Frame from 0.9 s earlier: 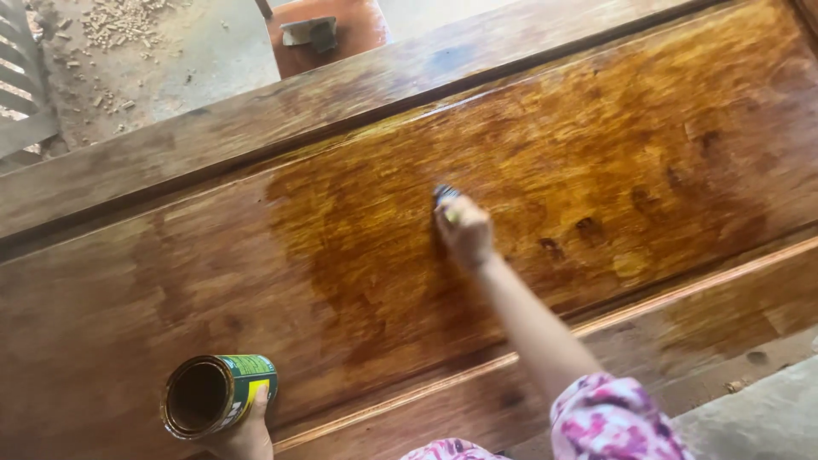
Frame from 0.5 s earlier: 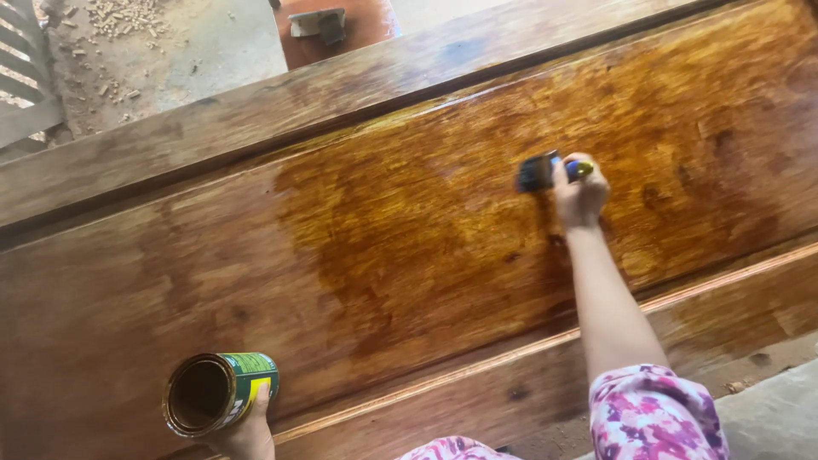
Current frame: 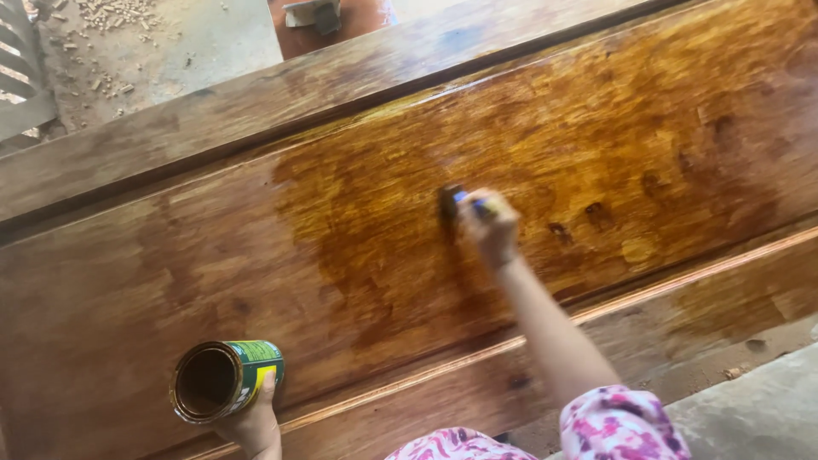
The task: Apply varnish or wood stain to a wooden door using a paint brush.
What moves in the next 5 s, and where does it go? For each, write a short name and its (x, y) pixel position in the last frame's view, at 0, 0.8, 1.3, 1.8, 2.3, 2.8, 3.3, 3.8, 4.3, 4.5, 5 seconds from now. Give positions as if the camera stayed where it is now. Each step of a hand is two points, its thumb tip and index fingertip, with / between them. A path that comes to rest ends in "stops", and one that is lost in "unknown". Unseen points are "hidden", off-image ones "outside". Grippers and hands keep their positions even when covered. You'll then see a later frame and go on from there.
green varnish can: (226, 379) (229, 385) (235, 392) (222, 406) (202, 429) outside outside (145, 446) (102, 373) (102, 360) (101, 348)
blue and yellow paint brush: (465, 203) (535, 195) (460, 252) (616, 228) (259, 399) outside (214, 429) (182, 422) (137, 348) (149, 329) (178, 311)
left hand: (273, 372)/(205, 369) (276, 374)/(203, 371) (281, 378)/(207, 374) (272, 393)/(199, 385) (268, 409)/(208, 380) (251, 428)/(182, 411) (264, 421)/(198, 401) (253, 411)/(191, 383) (216, 359)/(151, 330) (216, 348)/(156, 318) (177, 340)/(130, 336)
right hand: (465, 201)/(468, 199) (541, 185)/(548, 184) (460, 246)/(464, 247) (622, 217)/(628, 222) (274, 383)/(278, 370) outside (218, 433)/(205, 428) (172, 435)/(178, 424) (129, 340)/(145, 327) (146, 320)/(160, 309) (181, 299)/(189, 289)

